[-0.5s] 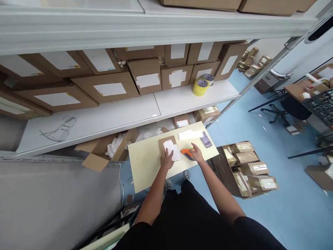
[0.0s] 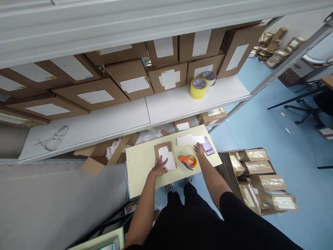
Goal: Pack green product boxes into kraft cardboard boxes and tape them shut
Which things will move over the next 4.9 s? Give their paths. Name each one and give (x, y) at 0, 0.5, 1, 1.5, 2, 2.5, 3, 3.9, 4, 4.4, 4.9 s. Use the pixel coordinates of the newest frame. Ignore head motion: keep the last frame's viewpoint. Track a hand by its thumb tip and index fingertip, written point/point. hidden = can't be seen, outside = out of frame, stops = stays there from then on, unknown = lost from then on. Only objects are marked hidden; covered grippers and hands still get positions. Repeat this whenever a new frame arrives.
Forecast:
white adhesive label: hidden hidden hidden hidden hidden hidden hidden (168, 149) (168, 150) (169, 153) (180, 169)
left hand: (168, 172)/(167, 160) (167, 169)/(166, 160) (194, 148)/(190, 147) (191, 145)/(187, 145) (191, 142)/(187, 142) (192, 144)/(189, 142) (191, 139)/(189, 138) (171, 155)/(171, 152) (171, 156)/(171, 153) (172, 159)/(171, 155) (186, 166)/(185, 163)

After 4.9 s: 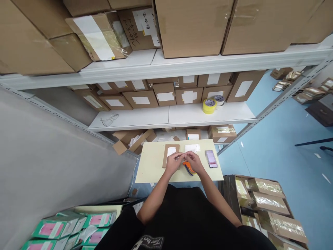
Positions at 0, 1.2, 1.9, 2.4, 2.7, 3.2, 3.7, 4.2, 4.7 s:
white adhesive label: (180, 156) (145, 148) (105, 158) (132, 154) (157, 155) (165, 158) (170, 159) stops
label backing paper: hidden (163, 148) (124, 143) hidden hidden hidden hidden hidden hidden
left hand: (185, 156)/(185, 155) (141, 149)/(144, 152) (102, 163)/(107, 163) (134, 161)/(136, 161) (153, 161)/(153, 159) (160, 161)/(157, 163) (164, 163)/(161, 163) stops
right hand: (184, 156)/(184, 157) (168, 149)/(171, 153) (126, 142)/(130, 141) (134, 156)/(137, 159) (154, 158)/(158, 160) (166, 161)/(167, 163) (171, 164)/(171, 165) stops

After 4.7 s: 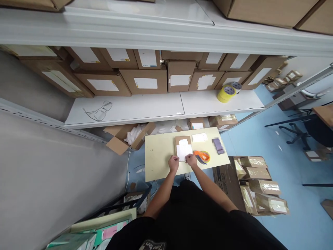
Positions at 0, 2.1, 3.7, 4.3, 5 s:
small kraft cardboard box: (184, 148) (169, 147) (248, 165) (251, 167) (247, 168)
white adhesive label: (183, 153) (168, 146) (246, 162) (252, 163) (250, 164)
left hand: (178, 158)/(177, 159) (169, 155)/(166, 149) (263, 164)/(257, 154) (254, 160)/(251, 153) (194, 148)/(192, 141)
right hand: (186, 157)/(186, 159) (176, 155)/(177, 154) (285, 185)/(284, 183) (270, 168)/(266, 163) (213, 150)/(213, 144)

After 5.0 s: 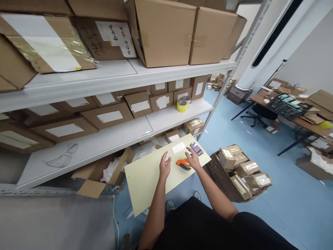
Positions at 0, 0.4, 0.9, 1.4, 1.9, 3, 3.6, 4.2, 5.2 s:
orange tape dispenser: (184, 164) (183, 164) (184, 165) (182, 163) (176, 156) (166, 154) (172, 154) (173, 152) (179, 138)
left hand: (169, 157)/(167, 152) (170, 164)/(167, 159) (170, 180)/(168, 175) (172, 176)/(170, 173) (161, 160)/(161, 156) (159, 148)/(163, 148) (164, 148)/(168, 149) (162, 143)/(166, 143) (164, 122)/(164, 120)
right hand: (185, 152)/(185, 148) (185, 159)/(185, 154) (185, 171)/(184, 165) (183, 164)/(184, 163) (176, 164)/(175, 161) (169, 161)/(166, 156) (170, 160)/(171, 153) (171, 158)/(171, 152) (180, 139)/(180, 136)

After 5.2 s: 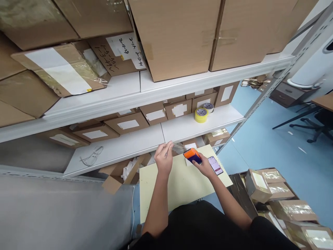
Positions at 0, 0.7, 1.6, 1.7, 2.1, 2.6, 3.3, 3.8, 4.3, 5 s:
orange tape dispenser: (192, 156) (186, 130) (186, 127) (186, 128) (189, 128) stops
left hand: (171, 145)/(173, 141) (179, 145)/(172, 137) (191, 159)/(188, 148) (186, 158)/(183, 149) (162, 171)/(156, 165) (124, 232)/(114, 230) outside outside outside outside
right hand: (193, 160)/(194, 154) (186, 133)/(188, 129) (189, 132)/(186, 124) (189, 133)/(187, 125) (176, 149)/(173, 144) (142, 197)/(138, 189) outside outside unknown

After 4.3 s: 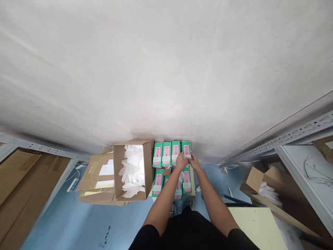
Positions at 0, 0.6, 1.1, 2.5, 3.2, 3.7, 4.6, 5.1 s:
green product box: (187, 150) (187, 152) (198, 175) outside outside outside outside outside
left hand: (187, 159)/(185, 153) (183, 162)/(183, 154) (191, 184)/(191, 173) outside outside outside outside outside

